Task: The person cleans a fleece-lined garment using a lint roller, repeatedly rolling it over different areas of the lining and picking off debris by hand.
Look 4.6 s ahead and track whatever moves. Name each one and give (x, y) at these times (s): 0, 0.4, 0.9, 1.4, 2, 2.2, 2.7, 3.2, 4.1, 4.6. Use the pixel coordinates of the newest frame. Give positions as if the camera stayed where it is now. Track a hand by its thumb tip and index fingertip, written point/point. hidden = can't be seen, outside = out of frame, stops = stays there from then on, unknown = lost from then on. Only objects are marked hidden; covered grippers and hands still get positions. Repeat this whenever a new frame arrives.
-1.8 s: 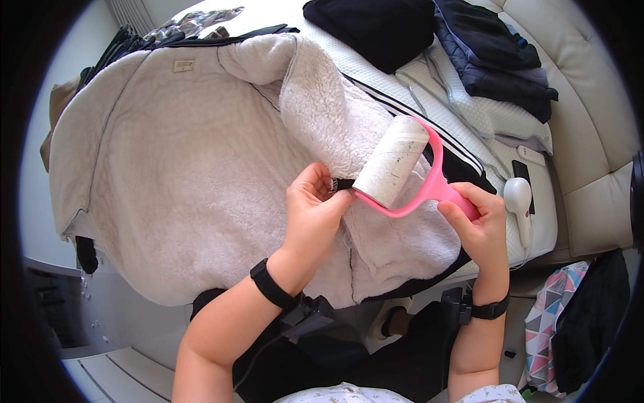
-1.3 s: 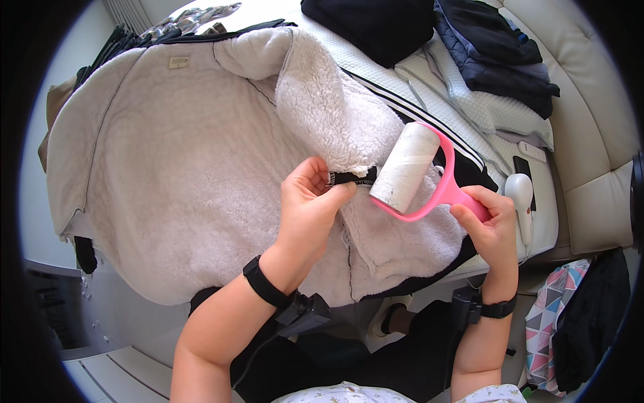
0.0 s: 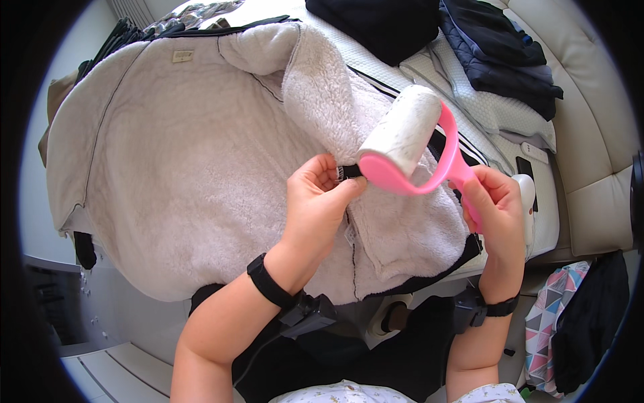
pink lint roller: (415, 146) (391, 141) (416, 124) (457, 166) (444, 184) (446, 179) (369, 187) (377, 250) (435, 225) (388, 182)
black jacket with cream fleece lining: (243, 160) (246, 161) (247, 160) (246, 159) (259, 170) (255, 168) (254, 166) (252, 164) (245, 160) (241, 161)
left hand: (359, 178)/(355, 160) (362, 178)/(355, 163) (354, 177)/(352, 156) (343, 179)/(342, 155) (315, 224)/(328, 209) (302, 226)/(316, 209) (305, 240)/(323, 216) (329, 179)/(326, 193) (332, 202)/(329, 203) (333, 202)/(329, 207)
right hand: (464, 171)/(454, 182) (427, 166)/(432, 181) (453, 149)/(434, 177) (446, 225)/(453, 207) (412, 256)/(425, 227) (445, 241)/(445, 217) (410, 233)/(407, 193) (425, 288)/(410, 253) (480, 264)/(476, 225) (431, 229)/(433, 191)

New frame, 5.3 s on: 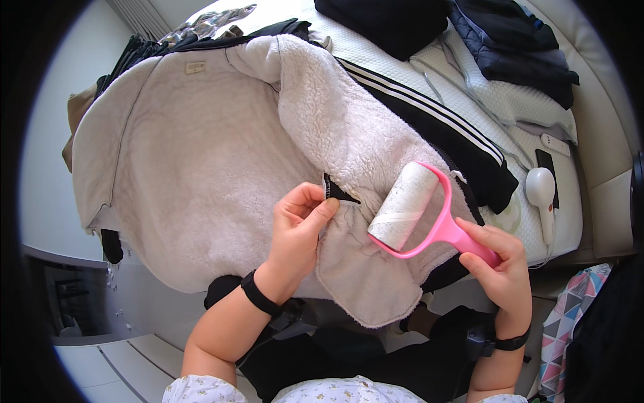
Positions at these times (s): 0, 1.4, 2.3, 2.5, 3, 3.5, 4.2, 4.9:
pink lint roller: (421, 216) (330, 123) (336, 112) (333, 116) (339, 118) (338, 120) (342, 120) (391, 152)
black jacket with cream fleece lining: (255, 163) (254, 161) (255, 158) (253, 159) (249, 161) (249, 163) (247, 162) (247, 175)
left hand: (334, 198)/(333, 197) (339, 208)/(331, 208) (340, 206)/(335, 202) (346, 204)/(335, 199) (345, 205)/(331, 196) (348, 203)/(334, 198) (349, 204)/(333, 199) (334, 219)/(341, 190)
right hand: (463, 256)/(461, 218) (373, 197)/(379, 179) (367, 191)/(363, 169) (361, 198)/(361, 177) (362, 199)/(360, 178) (361, 196)/(365, 179) (369, 196)/(363, 174) (438, 200)/(435, 194)

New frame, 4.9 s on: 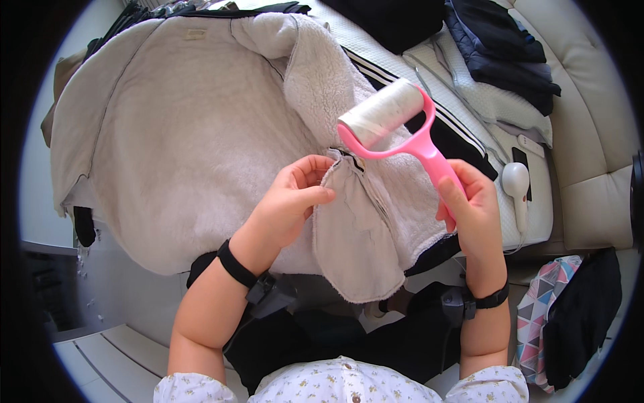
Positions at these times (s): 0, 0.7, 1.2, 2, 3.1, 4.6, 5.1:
pink lint roller: (394, 130) (346, 161) (381, 248) (319, 202) (394, 293) (327, 274) (331, 271)
black jacket with cream fleece lining: (247, 143) (229, 146) (232, 150) (225, 154) (228, 163) stops
left hand: (333, 190)/(339, 164) (322, 197)/(332, 174) (305, 187)/(315, 168) (287, 184)/(302, 185) (303, 209)/(308, 205) (286, 205)/(297, 203) (289, 205)/(298, 204)
right hand: (437, 174)/(430, 171) (371, 196)/(379, 185) (407, 277)/(408, 267) (345, 236)/(348, 225) (414, 326)/(420, 309) (361, 306)/(364, 287) (366, 301)/(369, 280)

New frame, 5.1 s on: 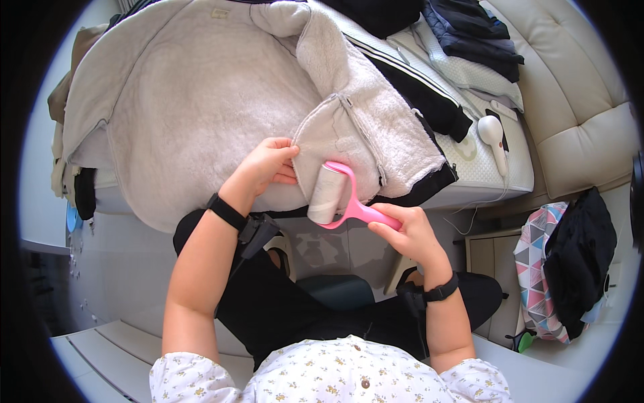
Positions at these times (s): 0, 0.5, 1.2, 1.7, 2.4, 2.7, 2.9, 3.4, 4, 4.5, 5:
pink lint roller: (338, 198) (325, 192) (427, 219) (384, 145) (393, 147) (356, 95) (356, 100) (367, 105) (365, 101) (355, 91) (371, 106)
black jacket with cream fleece lining: (243, 111) (244, 110) (246, 111) (254, 107) (257, 100) (254, 97) (253, 97) (256, 95) (254, 95) (253, 94) hidden
left hand: (298, 145)/(305, 148) (294, 149)/(302, 148) (291, 148)/(301, 148) (296, 156)/(323, 131) (350, 199)/(377, 173) (345, 203)/(376, 179) (345, 203)/(376, 178) (341, 206)/(375, 181) stops
right hand: (373, 224)/(373, 207) (360, 217)/(360, 201) (459, 242)/(455, 234) (418, 166)/(409, 174) (423, 169)/(421, 164) (381, 110)/(382, 112) (385, 117)/(386, 117) (393, 123)/(393, 121) (389, 115)/(392, 115) (372, 103)/(378, 98) (403, 119)/(404, 116)

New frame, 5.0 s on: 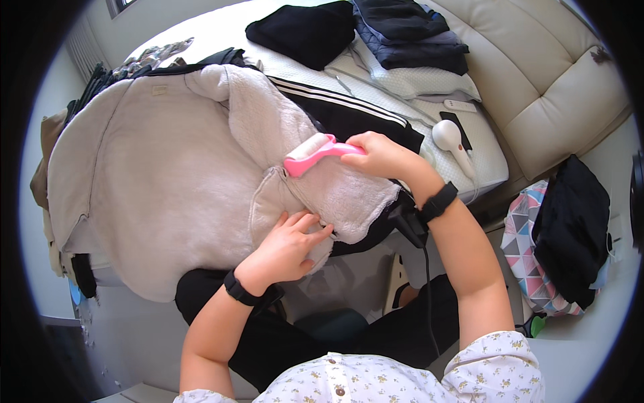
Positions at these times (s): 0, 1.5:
pink lint roller: (314, 153) (300, 136)
right hand: (346, 158)/(350, 153) (321, 137)/(327, 136)

